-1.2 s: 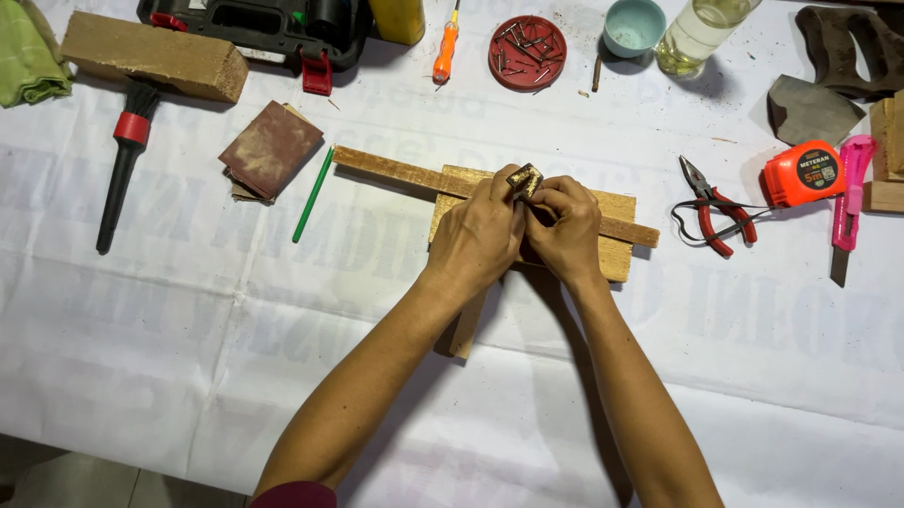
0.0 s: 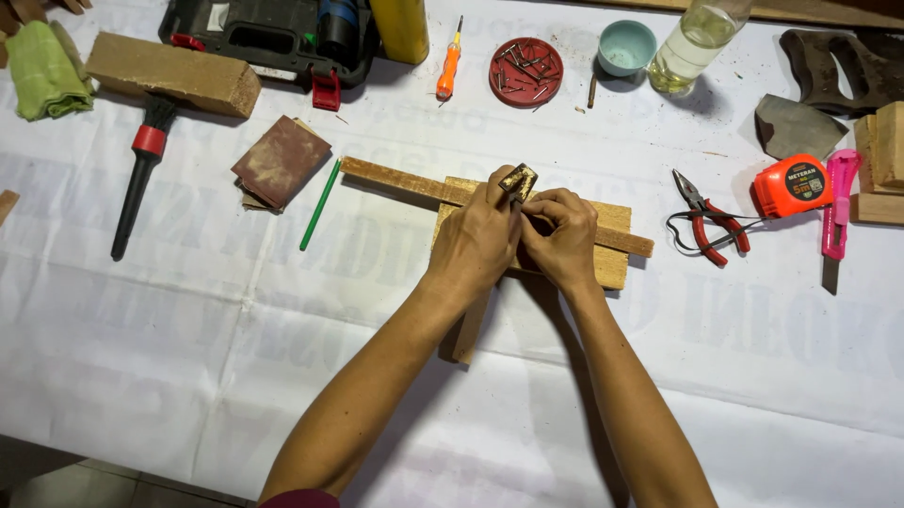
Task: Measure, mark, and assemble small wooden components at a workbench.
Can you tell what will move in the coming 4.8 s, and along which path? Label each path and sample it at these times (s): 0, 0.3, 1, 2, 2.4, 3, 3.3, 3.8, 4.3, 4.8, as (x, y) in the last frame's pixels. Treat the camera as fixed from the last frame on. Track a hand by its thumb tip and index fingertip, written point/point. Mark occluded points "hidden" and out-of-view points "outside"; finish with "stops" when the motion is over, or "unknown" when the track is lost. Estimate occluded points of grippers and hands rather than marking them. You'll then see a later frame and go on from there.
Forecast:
short claw hammer with dark handle: (513, 189) (513, 199) (469, 234) (460, 238) (356, 247) (155, 202) (141, 176) (146, 170) (141, 170) (160, 179)
left hand: (518, 207)/(507, 166) (517, 214)/(506, 180) (503, 268)/(481, 227) (458, 254)/(449, 208) (357, 261)/(346, 220) (177, 211)/(151, 170) (164, 187)/(141, 150) (171, 178)/(153, 147) (174, 175)/(163, 143) (296, 189)/(293, 157)
right hand: (523, 214)/(525, 212) (524, 212)/(526, 209) (515, 218)/(522, 200) (471, 252)/(470, 199) (374, 265)/(356, 210) (178, 220)/(144, 166) (183, 191)/(149, 152) (207, 180)/(176, 144) (215, 191)/(180, 152) (320, 224)/(298, 172)

